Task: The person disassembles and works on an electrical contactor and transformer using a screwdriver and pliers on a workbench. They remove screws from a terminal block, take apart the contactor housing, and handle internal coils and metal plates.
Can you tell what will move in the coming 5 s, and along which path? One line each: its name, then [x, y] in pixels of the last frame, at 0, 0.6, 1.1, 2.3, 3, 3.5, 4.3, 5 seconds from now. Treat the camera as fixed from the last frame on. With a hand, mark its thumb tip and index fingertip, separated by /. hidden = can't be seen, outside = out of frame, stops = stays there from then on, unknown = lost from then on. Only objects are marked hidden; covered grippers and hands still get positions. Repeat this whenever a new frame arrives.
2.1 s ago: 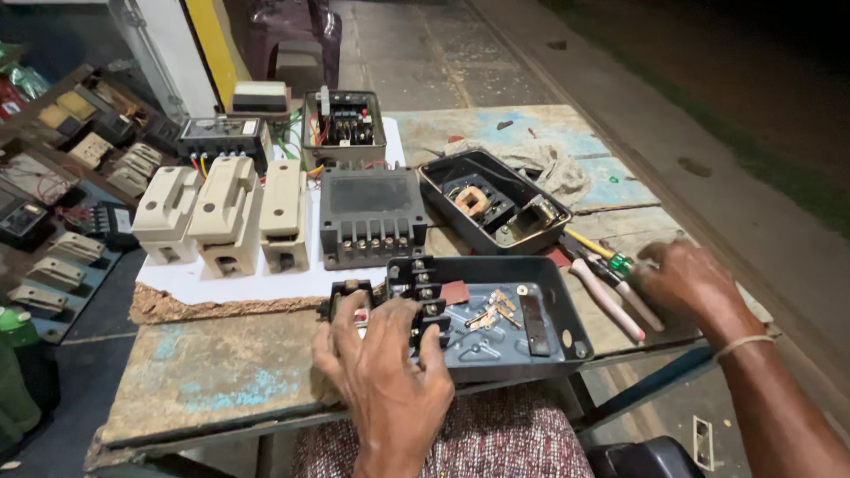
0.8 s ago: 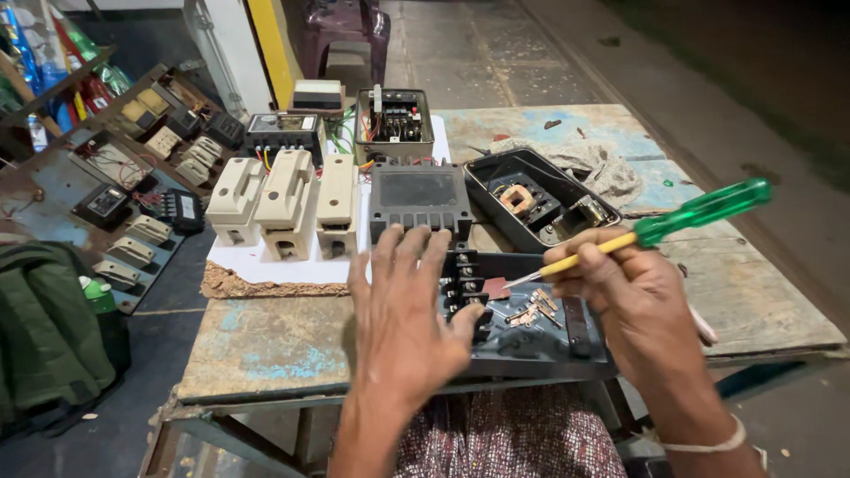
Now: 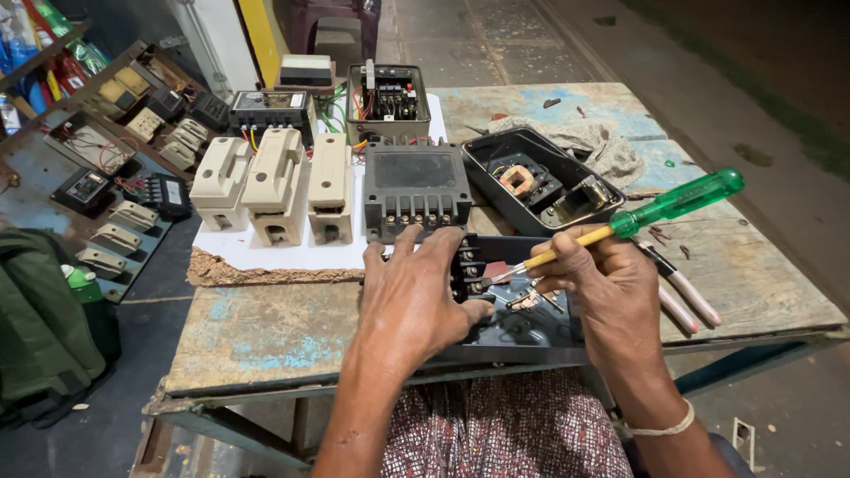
green-handled screwdriver with yellow shaft: [612, 228] [609, 230] [606, 225] [589, 211] [593, 216] [592, 217] [593, 216] [585, 210]
right hand: [563, 239]/[553, 246] [562, 240]/[551, 246] [543, 249]/[539, 237] [523, 247]/[521, 233] [516, 239]/[520, 237] [519, 247]/[520, 234] [515, 243]/[515, 244] [519, 247]/[514, 240]

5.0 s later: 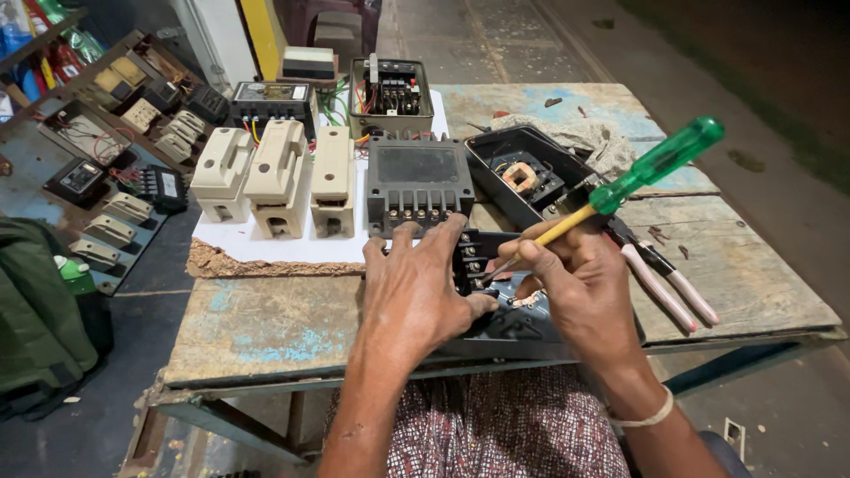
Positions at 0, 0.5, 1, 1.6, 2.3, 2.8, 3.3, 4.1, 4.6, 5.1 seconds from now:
green-handled screwdriver with yellow shaft: [594, 207] [632, 198] [599, 204] [585, 191] [580, 193] [581, 203] [627, 204] [608, 276] [588, 291] [586, 271]
black contactor terminal block: [465, 270] [469, 272] [468, 272] [468, 272] [469, 274] [468, 273] [469, 263] [504, 243] [504, 250] [520, 258]
left hand: [492, 315]/[455, 213] [498, 315]/[462, 220] [496, 316]/[460, 223] [495, 315]/[462, 221] [491, 315]/[464, 219] [479, 311]/[459, 225] [488, 306]/[469, 204] [531, 280]/[477, 183] [503, 289]/[517, 211] [505, 296]/[534, 236]
right hand: [527, 243]/[521, 236] [548, 226]/[541, 221] [531, 231]/[526, 227] [513, 230]/[520, 231] [503, 237]/[508, 234] [490, 239]/[499, 227] [548, 226]/[542, 232] [601, 271]/[561, 229] [639, 256]/[566, 223] [541, 265]/[543, 222]

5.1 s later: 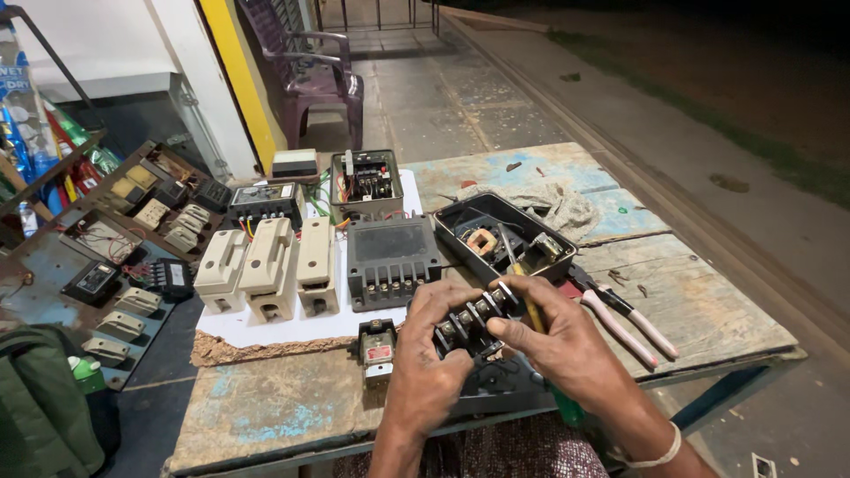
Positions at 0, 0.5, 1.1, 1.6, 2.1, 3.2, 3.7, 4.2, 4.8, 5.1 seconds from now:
green-handled screwdriver with yellow shaft: [537, 325] [538, 316] [547, 315] [503, 333] [544, 314] [567, 391] [564, 394] [565, 398] [575, 385] [576, 373]
black contactor terminal block: [475, 321] [482, 304] [471, 304] [452, 300] [438, 286] [430, 291] [430, 292] [431, 294] [439, 291] [442, 292]
left hand: [463, 358]/[481, 302] [441, 302]/[434, 282] [444, 267]/[438, 276] [447, 292]/[441, 283] [436, 290]/[426, 262] [424, 278]/[423, 271] [425, 278]/[423, 273] [427, 279]/[423, 274] [437, 281]/[428, 273] [441, 284]/[434, 277]
right hand: [493, 326]/[498, 285] [500, 313]/[512, 267] [504, 327]/[503, 279] [467, 326]/[465, 316] [539, 333]/[526, 301] [581, 418]/[577, 385] [585, 416]/[575, 393] [587, 420]/[577, 399] [599, 414]/[593, 392] [606, 400]/[597, 374]

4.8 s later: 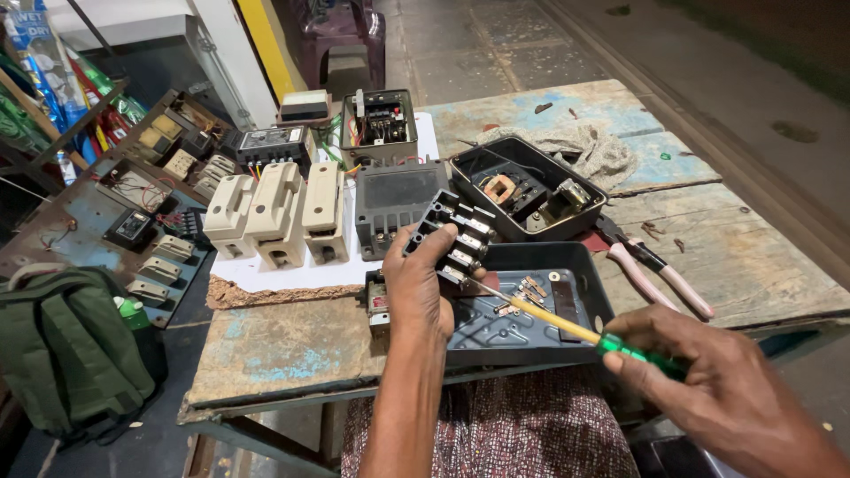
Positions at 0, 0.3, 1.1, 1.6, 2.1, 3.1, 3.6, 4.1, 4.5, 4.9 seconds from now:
left hand: [450, 228]/[441, 219] [454, 230]/[447, 224] [455, 231]/[449, 226] [455, 230]/[450, 225] [457, 228]/[452, 221] [460, 229]/[454, 221] [464, 231]/[452, 225] stops
right hand: [617, 369]/[613, 347] [626, 355]/[619, 329] [604, 358]/[601, 366] [612, 362]/[615, 321] [610, 365]/[611, 327] [623, 365]/[633, 341] [625, 357]/[634, 334] [613, 362]/[620, 337] [617, 356]/[622, 346] [607, 355]/[621, 338]

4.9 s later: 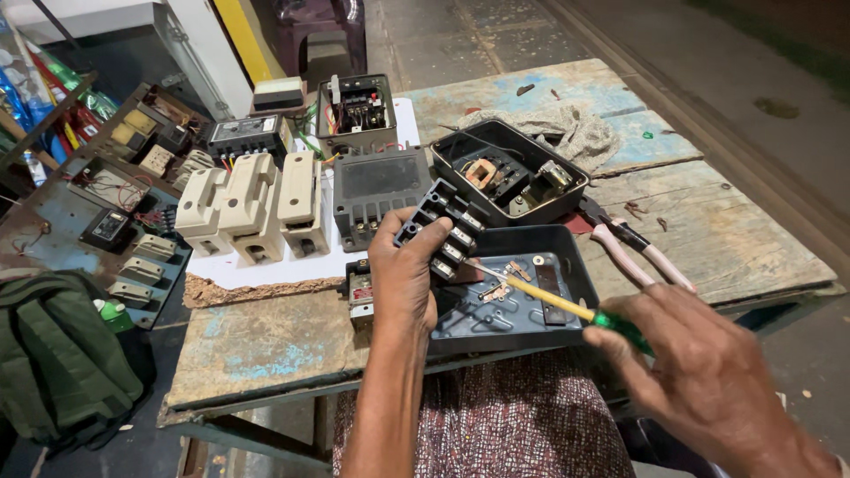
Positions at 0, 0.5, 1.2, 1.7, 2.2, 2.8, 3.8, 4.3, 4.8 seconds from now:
right hand: [589, 336]/[603, 319] [597, 331]/[608, 335] [590, 336]/[599, 324] [591, 346]/[595, 305] [598, 335]/[597, 319] [592, 333]/[596, 320] [601, 334]/[609, 334] [586, 357]/[597, 317] [607, 324]/[585, 349]

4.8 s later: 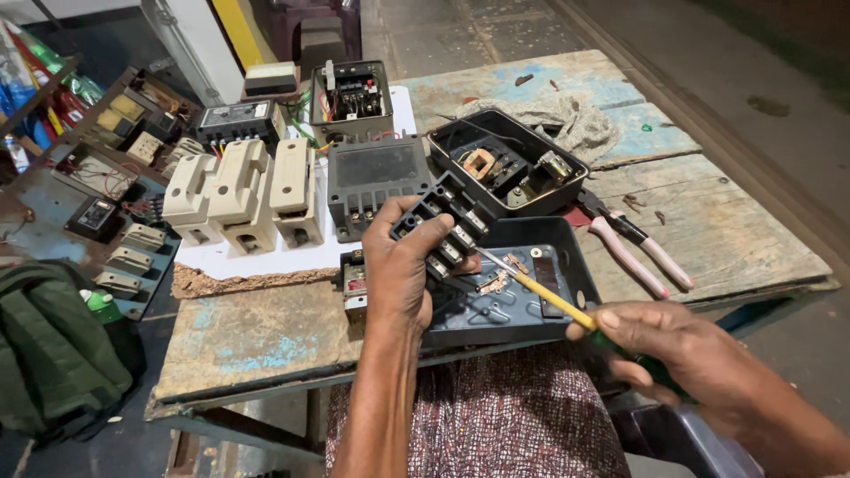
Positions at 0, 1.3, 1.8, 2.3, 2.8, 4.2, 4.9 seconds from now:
green-handled screwdriver with yellow shaft: [584, 321] [583, 309] [582, 309] [597, 302] [598, 296] [580, 221] [576, 214]
black contactor terminal block: [442, 224] [431, 223] [433, 224] [438, 218] [446, 221] [497, 251] [511, 261]
left hand: [447, 217]/[435, 207] [430, 210]/[428, 204] [431, 212]/[425, 202] [447, 218]/[431, 198] [454, 219]/[438, 198] [471, 218]/[480, 218] [529, 329]/[500, 219]
right hand: [604, 314]/[581, 339] [584, 325]/[579, 296] [584, 324]/[576, 302] [600, 325]/[605, 291] [597, 328]/[601, 283] [546, 253]/[550, 226] [550, 238]/[549, 234]

